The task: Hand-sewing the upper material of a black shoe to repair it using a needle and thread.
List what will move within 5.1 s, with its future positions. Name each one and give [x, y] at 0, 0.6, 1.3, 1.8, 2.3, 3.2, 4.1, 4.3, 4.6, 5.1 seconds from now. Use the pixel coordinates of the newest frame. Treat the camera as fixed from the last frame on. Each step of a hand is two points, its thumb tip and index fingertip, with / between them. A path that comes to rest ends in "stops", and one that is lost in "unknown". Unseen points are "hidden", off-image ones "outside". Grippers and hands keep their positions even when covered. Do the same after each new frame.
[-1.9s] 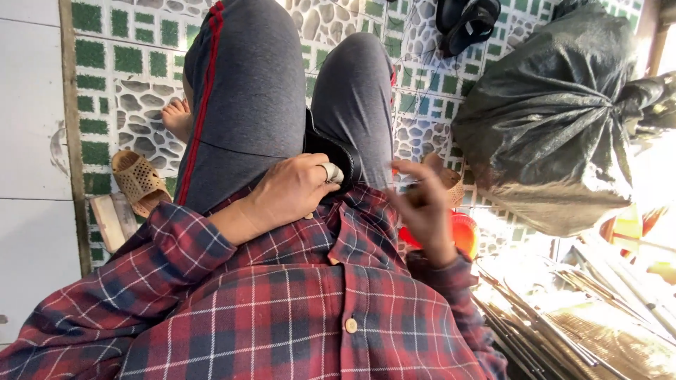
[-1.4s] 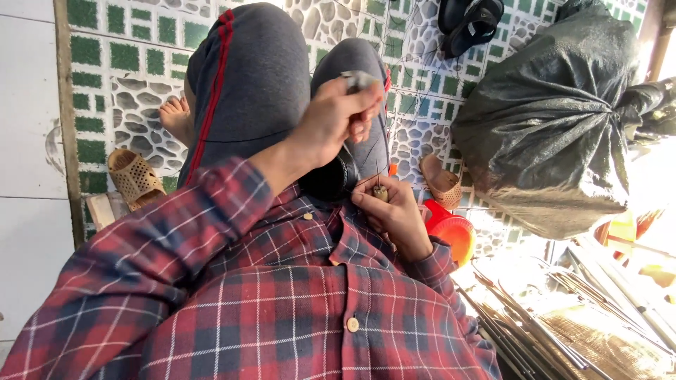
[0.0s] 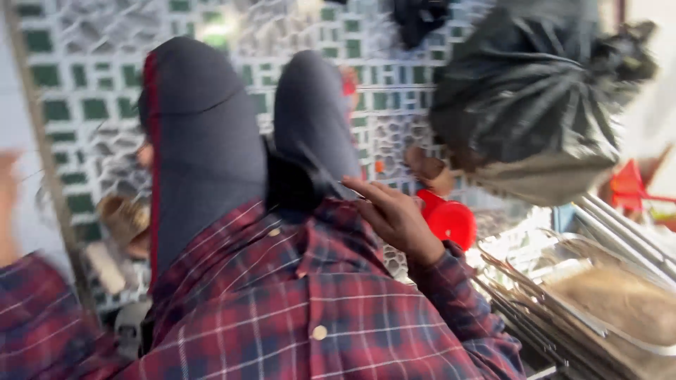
black sandal: [298, 182] [294, 206] [298, 213] [295, 217] [284, 195] [271, 181] [284, 184] stops
wooden-handled sewing awl: hidden [314, 207] [319, 210] [313, 213] [310, 210] [306, 207] [342, 225] [333, 232] [317, 220] [336, 224]
black thread: [206, 108] [180, 186] [180, 193] [181, 191] [181, 201] [187, 202] [194, 191] stops
left hand: [48, 170]/[20, 188] [303, 196]/[282, 190] [312, 201]/[288, 195] [313, 203]/[290, 196] [287, 238]/[275, 237] [296, 222]/[287, 226] [296, 224]/[293, 226] [305, 219]/[294, 226] [294, 207]/[288, 219] [288, 206]/[285, 220]
right hand: [361, 206]/[343, 180] [326, 224]/[311, 204] [351, 229]/[319, 206] [329, 227]/[310, 213] [325, 222]/[310, 206] [325, 224]/[303, 206] [315, 228]/[318, 221] [308, 238]/[314, 232] [324, 227]/[318, 216] [336, 230]/[326, 218]

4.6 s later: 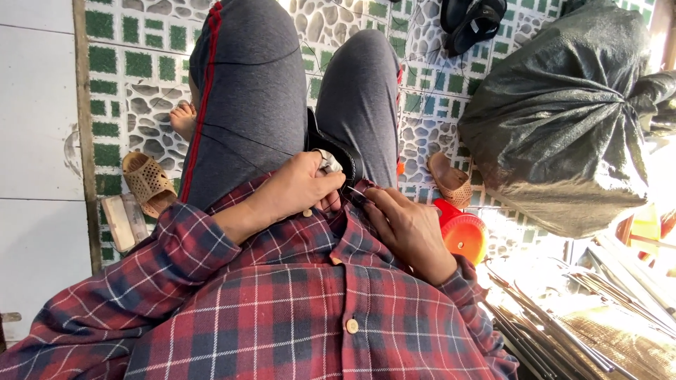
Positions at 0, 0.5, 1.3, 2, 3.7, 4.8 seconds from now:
black sandal: [334, 149] [333, 149] [337, 160] [330, 182] [327, 173] [334, 194]
wooden-handled sewing awl: [364, 196] [382, 204] [380, 197] [378, 190] [430, 189] [358, 192]
black thread: [245, 139] [244, 141] [252, 141] [243, 139] hidden [334, 192]
left hand: [344, 178]/[335, 190] [339, 176]/[332, 190] [332, 181]/[335, 179] [333, 145]/[335, 151] unknown
right hand: [371, 206]/[365, 193] [380, 211]/[372, 197] [578, 157]/[561, 136] [350, 198]/[358, 173] [433, 199]/[419, 167] [382, 207]/[356, 183]

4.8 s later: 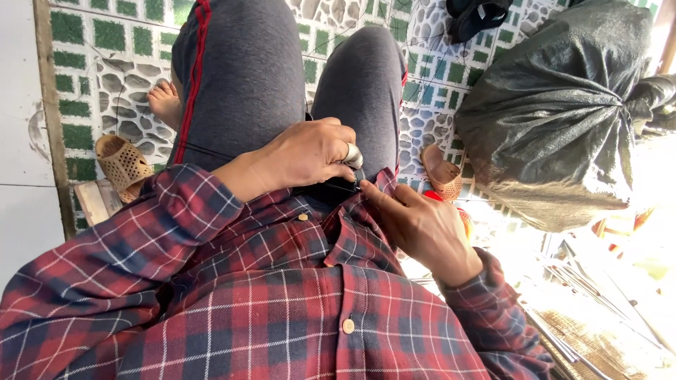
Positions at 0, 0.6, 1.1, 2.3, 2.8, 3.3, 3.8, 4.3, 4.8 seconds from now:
black sandal: [336, 188] [332, 189] [331, 167] [328, 149] [329, 141] [331, 136] [335, 128] [328, 133] [335, 151]
wooden-handled sewing awl: [361, 189] [354, 188] hidden hidden [351, 173] [351, 175] [350, 178] [350, 180] [398, 224]
black thread: [336, 187] [335, 186] hidden hidden hidden hidden hidden [222, 147] [222, 182]
left hand: [355, 184]/[327, 166] [360, 183]/[329, 167] [326, 132]/[318, 140] [343, 168]/[343, 162] [314, 185]/[308, 183] [327, 183]/[324, 175] [333, 206]/[325, 196] [335, 188]/[331, 176] [346, 174]/[337, 169]
right hand: [386, 205]/[360, 180] [372, 208]/[355, 188] [370, 204]/[360, 182] [360, 199]/[357, 178] [362, 201]/[353, 174] [361, 200]/[353, 172] [369, 200]/[360, 175] [363, 203]/[351, 179] [409, 238]/[397, 211]

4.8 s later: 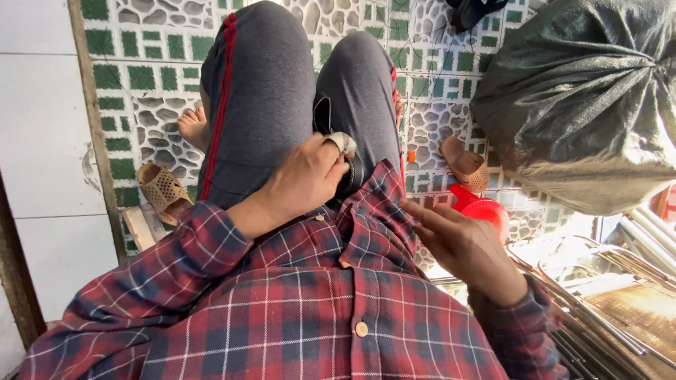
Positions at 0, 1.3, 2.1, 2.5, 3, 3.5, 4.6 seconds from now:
black sandal: [338, 153] [335, 144] [331, 174] [331, 178] [334, 153] [315, 156] [317, 143]
wooden-handled sewing awl: [407, 216] hidden [388, 188] [384, 192] [414, 185] [350, 187] [357, 188]
black thread: [238, 192] [242, 162] [225, 162] [349, 165] [327, 167] [299, 169] [246, 150]
left hand: [350, 173]/[341, 169] [334, 172]/[333, 180] [324, 157]/[336, 144] [367, 80]/[362, 94] [318, 162]/[319, 169] [270, 131]/[260, 110] [349, 205]/[345, 168]
right hand: [419, 230]/[404, 204] [493, 157]/[477, 144] [364, 197]/[365, 195] [359, 199]/[360, 200] [406, 187]/[390, 171] [364, 210]/[352, 184] [373, 204]/[356, 185]

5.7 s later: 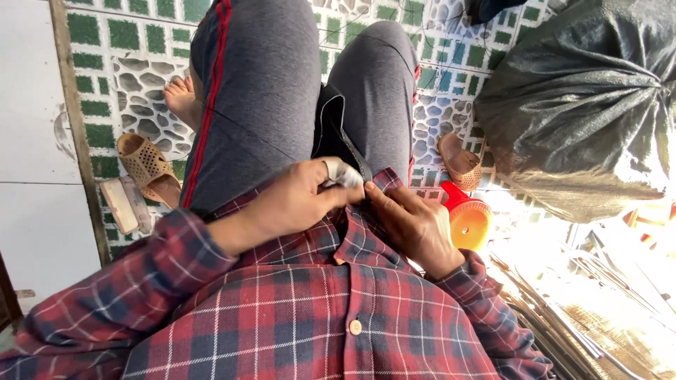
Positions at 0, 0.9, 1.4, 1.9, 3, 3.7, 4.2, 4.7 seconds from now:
black sandal: [336, 142] [347, 141] [339, 141] [340, 144] [340, 180] [335, 158] stops
wooden-handled sewing awl: hidden [419, 217] [391, 225] [367, 212] [398, 196] [419, 201] [454, 207] [418, 197]
black thread: [241, 127] [249, 130] [255, 135] [250, 137] [350, 167] [259, 119] [356, 163] [254, 153]
left hand: [357, 199]/[355, 201] [346, 183]/[342, 185] [371, 202]/[345, 203] [348, 185]/[336, 197] [340, 125]/[341, 143] [394, 188]/[382, 190] [72, 60]/[117, 63] [26, 37]/[15, 101]
right hand: [380, 205]/[365, 185] [403, 225]/[406, 201] [363, 222]/[371, 216] [381, 218]/[380, 212] [372, 204]/[370, 199] [391, 208]/[390, 203] [458, 215]/[442, 186] [415, 193]/[411, 166]

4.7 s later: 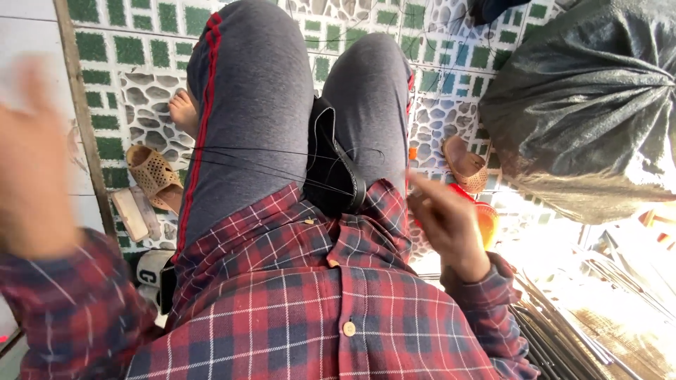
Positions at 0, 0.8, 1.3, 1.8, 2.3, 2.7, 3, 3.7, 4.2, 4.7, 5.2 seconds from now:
black sandal: [332, 165] [333, 145] [329, 145] [324, 142] [356, 117] [353, 106] [341, 103] stops
wooden-handled sewing awl: [413, 205] [367, 193] [363, 193] [363, 189] [363, 185] [363, 182] [360, 180] [353, 176] [352, 180] [350, 181] [402, 219]
black thread: [254, 164] [249, 155] [249, 159] [239, 149] [290, 140] [266, 154] [237, 160] [228, 173] [232, 170] [234, 170] [243, 160]
left hand: [35, 64]/[27, 124] [355, 213]/[345, 175] [357, 214]/[353, 174] [352, 216]/[352, 175] [325, 195]/[329, 177] [49, 91]/[66, 80] [323, 183]/[313, 196] [325, 216]/[330, 211] [333, 214]/[336, 215] [340, 192]/[327, 189] [352, 167]/[342, 170]
right hand: [411, 201]/[405, 174] [387, 208]/[365, 188] [382, 210]/[363, 194] [366, 218]/[358, 201] [375, 211]/[371, 193] [375, 200]/[366, 181] [369, 196]/[360, 177] [367, 188]/[358, 171] [367, 193]/[355, 176] [366, 199]/[350, 179] [399, 231]/[393, 206]

